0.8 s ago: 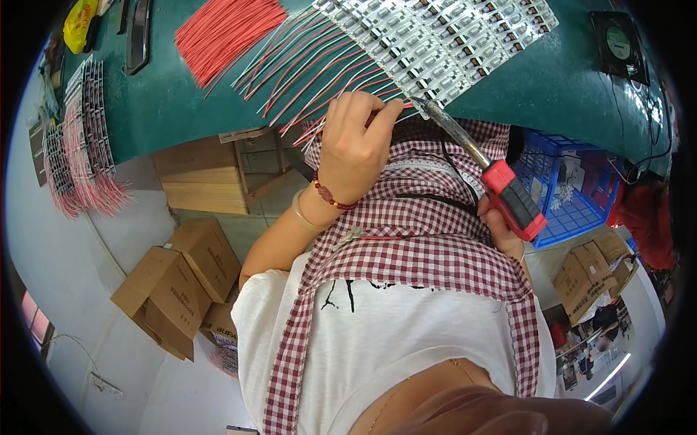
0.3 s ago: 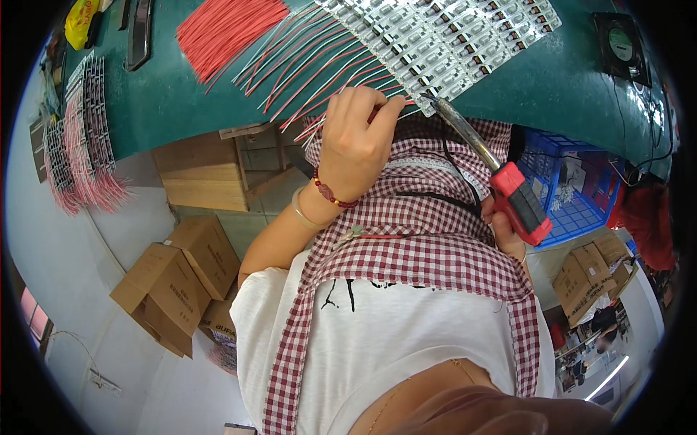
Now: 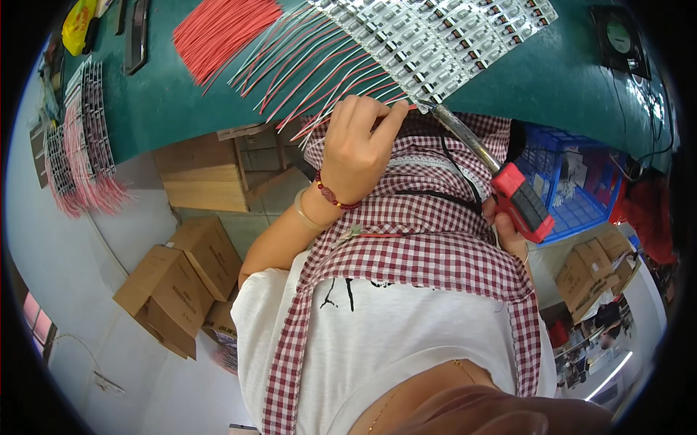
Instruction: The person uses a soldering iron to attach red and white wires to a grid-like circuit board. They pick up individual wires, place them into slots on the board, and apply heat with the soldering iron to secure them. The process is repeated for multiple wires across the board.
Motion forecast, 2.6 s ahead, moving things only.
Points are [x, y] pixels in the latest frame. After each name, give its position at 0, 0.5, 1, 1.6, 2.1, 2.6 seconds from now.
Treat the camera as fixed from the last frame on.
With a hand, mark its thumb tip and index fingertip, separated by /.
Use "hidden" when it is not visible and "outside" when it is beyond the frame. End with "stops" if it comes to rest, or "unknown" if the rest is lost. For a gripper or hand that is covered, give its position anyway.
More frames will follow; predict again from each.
thin red wire: hidden hidden hidden hidden [348, 125] [412, 123]
left hand: [391, 118]/[405, 103] [386, 119]/[405, 103] [388, 119]/[406, 103] [391, 116]/[405, 102] [331, 136]/[338, 122] [395, 129]/[404, 121]

